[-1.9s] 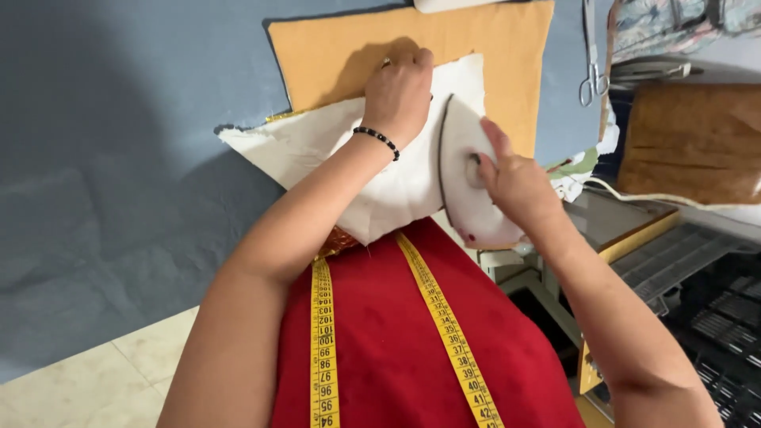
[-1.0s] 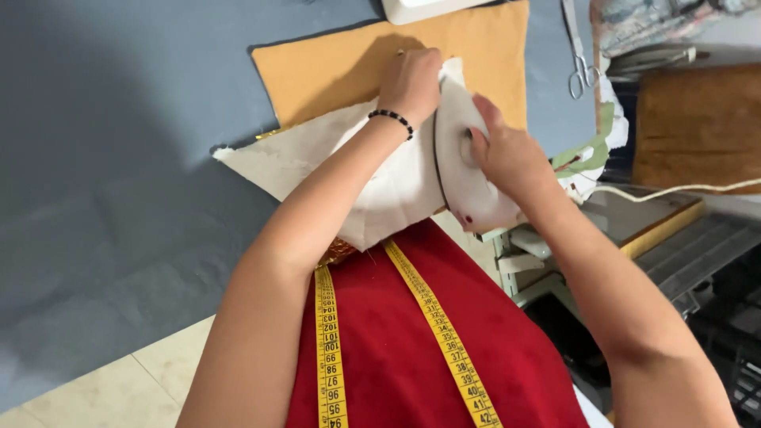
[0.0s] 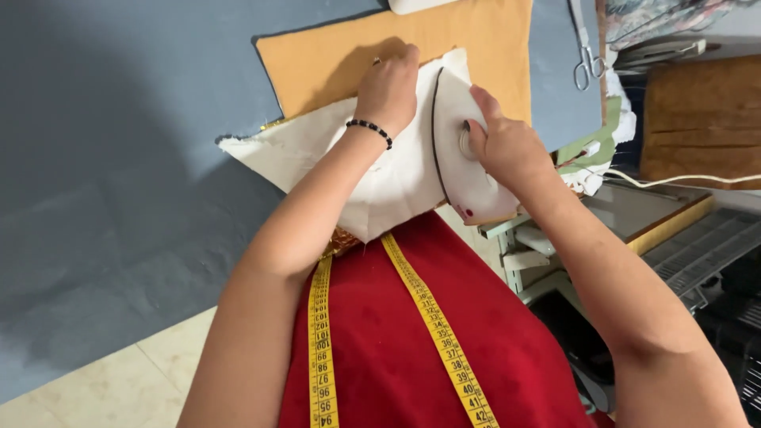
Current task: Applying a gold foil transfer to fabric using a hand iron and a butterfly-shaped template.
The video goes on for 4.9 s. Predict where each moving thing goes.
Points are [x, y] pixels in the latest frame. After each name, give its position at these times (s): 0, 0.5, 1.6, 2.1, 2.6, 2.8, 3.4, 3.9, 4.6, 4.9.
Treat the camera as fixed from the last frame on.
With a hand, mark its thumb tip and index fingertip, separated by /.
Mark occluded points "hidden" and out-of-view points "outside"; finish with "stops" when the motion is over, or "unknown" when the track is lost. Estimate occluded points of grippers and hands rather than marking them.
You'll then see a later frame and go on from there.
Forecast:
white clothes iron: [460, 155] [454, 160] [454, 181] [449, 162] [478, 178] [521, 188] [594, 156] [588, 164] [608, 161] [624, 154]
white pressing cloth: [369, 162] [369, 162] [369, 162] [369, 162] [369, 162] [383, 158] [426, 147] [445, 146] [434, 150] [429, 154]
gold foil sheet with silver back: [342, 241] [342, 241] [342, 241] [342, 241] [342, 241] [342, 241] [342, 241] [342, 241] [342, 241] [427, 122]
left hand: [391, 85]/[408, 74] [394, 85]/[410, 78] [394, 87]/[413, 77] [398, 87]/[411, 79] [389, 84]/[407, 82] [413, 83]/[419, 68] [441, 66]/[454, 76] [461, 81]/[460, 99] [453, 100]/[446, 115] [443, 114]/[446, 125]
right hand: [473, 129]/[477, 93] [474, 130]/[480, 96] [469, 151]/[474, 114] [464, 138]/[467, 104] [480, 151]/[484, 118] [515, 176]/[517, 144] [569, 181]/[577, 154] [561, 196]/[573, 164] [580, 193]/[599, 162] [597, 184]/[619, 156]

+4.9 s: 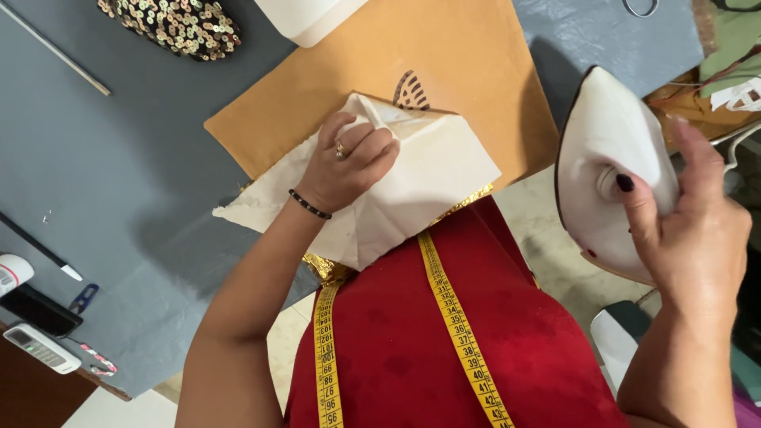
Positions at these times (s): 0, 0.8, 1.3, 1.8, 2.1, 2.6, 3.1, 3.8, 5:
white clothes iron: [610, 172] [610, 165] [712, 53] [662, 64] [662, 72] stops
gold foil sheet with silver back: [404, 121] [405, 123] [410, 68] [410, 68] [410, 68] [402, 82] [421, 94] [420, 94] [413, 95]
left hand: [384, 134]/[387, 149] [372, 139]/[383, 148] [377, 61]/[393, 76] [368, 60]/[388, 79] [358, 82]/[381, 101] [373, 93]/[386, 103] [373, 114]/[378, 126] [367, 125]/[370, 136] [359, 145]/[363, 152]
right hand: [626, 183]/[682, 126] [626, 178]/[685, 124] outside/[754, 71] [715, 149]/[649, 112] [679, 151]/[727, 141] [416, 73]/[414, 63] [422, 63]/[425, 61] stops

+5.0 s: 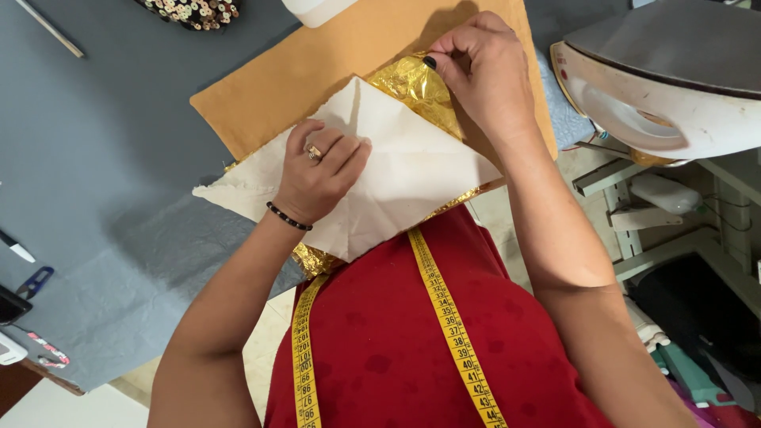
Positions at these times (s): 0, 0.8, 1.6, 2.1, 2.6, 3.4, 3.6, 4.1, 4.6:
white clothes iron: [662, 90] [662, 90] [662, 90] [611, 124] [420, 176] [439, 164] [427, 189] [426, 168] [426, 161]
white pressing cloth: [366, 176] [366, 168] [364, 165] [342, 177] stops
gold foil sheet with silver back: [416, 92] [424, 59] [314, 262] stops
left hand: [360, 137]/[364, 146] [390, 95]/[382, 105] [386, 106]/[403, 67] [315, 152]/[293, 122] [344, 120]/[311, 102] [323, 106]/[333, 111] [321, 106]/[330, 112] [320, 110]/[331, 110] [323, 105]/[336, 106]
right hand: [435, 58]/[435, 56] [446, 79]/[446, 39] [604, 160]/[653, 155] [632, 155]/[668, 136] [423, 157]/[427, 110] [436, 145]/[450, 97] [423, 170]/[429, 121] [417, 144]/[431, 95] [414, 136]/[433, 87]

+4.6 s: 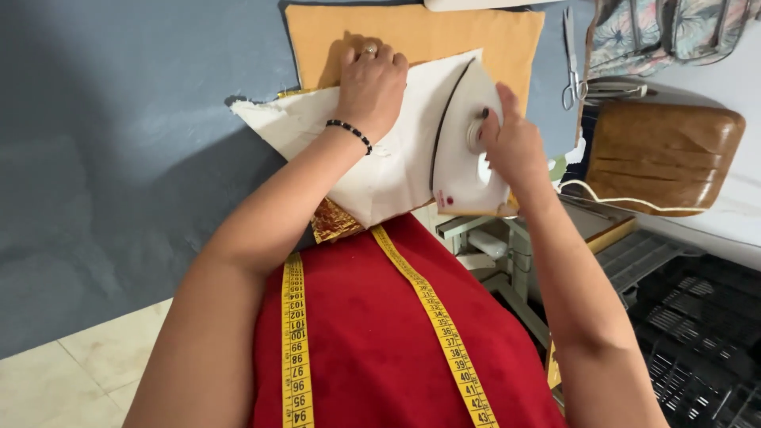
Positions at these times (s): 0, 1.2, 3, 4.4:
white clothes iron: [466, 143] [455, 162] [560, 139] [560, 139]
white pressing cloth: [380, 143] [380, 143] [441, 137] [391, 131]
gold foil sheet with silver back: [334, 221] [334, 221] [334, 221] [416, 126]
left hand: [381, 73]/[390, 79] [378, 65]/[380, 72] [455, 71]/[472, 80] [424, 137]/[418, 129]
right hand: [493, 113]/[499, 87] [477, 132]/[483, 102] [558, 183]/[561, 186] [461, 149]/[459, 142]

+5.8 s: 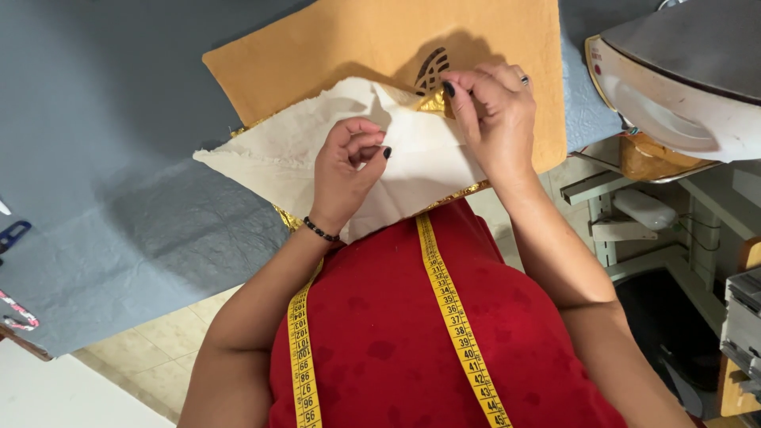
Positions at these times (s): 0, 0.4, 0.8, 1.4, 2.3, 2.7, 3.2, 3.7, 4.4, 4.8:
white pressing cloth: [347, 160] [346, 164] [346, 160] [349, 157] [360, 152] [365, 150] [365, 148] [367, 146] [372, 148] [344, 151]
gold foil sheet with silver back: [430, 103] [438, 98] [436, 91] [433, 88] [437, 76] [441, 76] [435, 78] [436, 79] [428, 77] [409, 122]
left hand: [385, 153]/[376, 134] [379, 156]/[370, 137] [373, 160]/[363, 137] [372, 159]/[363, 134] [383, 149]/[372, 118] [384, 147]/[373, 118] [371, 144]/[362, 116] [355, 142]/[344, 115] [383, 127]/[372, 99] [386, 122]/[379, 101]
right hand: [448, 85]/[446, 75] [457, 69]/[454, 63] [462, 54]/[457, 48] [462, 49]/[455, 44] [469, 71]/[480, 31] [474, 62]/[483, 29] [465, 66]/[480, 28] [464, 64]/[479, 31] [451, 98]/[456, 72] [405, 171]/[394, 171]

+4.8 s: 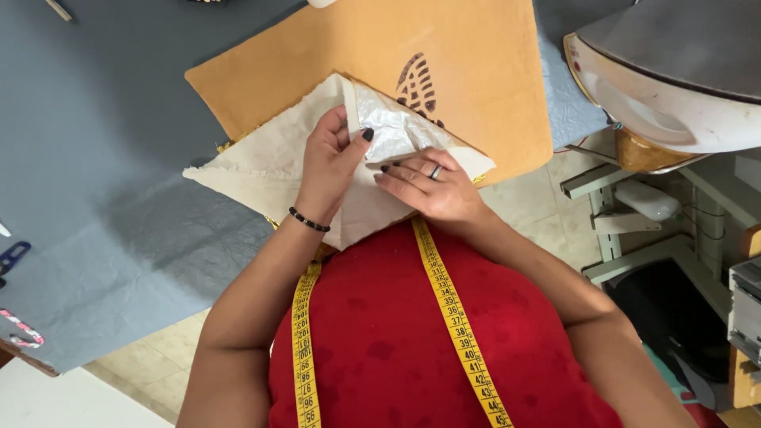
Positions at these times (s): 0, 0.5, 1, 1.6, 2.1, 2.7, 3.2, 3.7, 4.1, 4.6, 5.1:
white pressing cloth: [319, 164] [313, 164] [274, 171] [223, 207] [203, 231] [51, 320] [28, 218] [0, 205] stops
gold foil sheet with silver back: [392, 128] [390, 123] [357, 172] [293, 223] [261, 260] [306, 199] [331, 160] [226, 214] [330, 158] stops
left hand: [370, 129]/[362, 109] [368, 133]/[363, 107] [337, 194]/[329, 195] [273, 277]/[274, 268] [231, 293]/[235, 286] outside [1, 105]/outside unknown
right hand: [390, 177]/[378, 178] [416, 164]/[416, 150] [357, 242]/[356, 204] [300, 297]/[285, 280] [261, 330]/[245, 322] [431, 191]/[433, 176] [437, 123]/[436, 103] [386, 245]/[370, 245] [441, 216]/[422, 220] [470, 181]/[435, 178] [498, 180]/[493, 174]

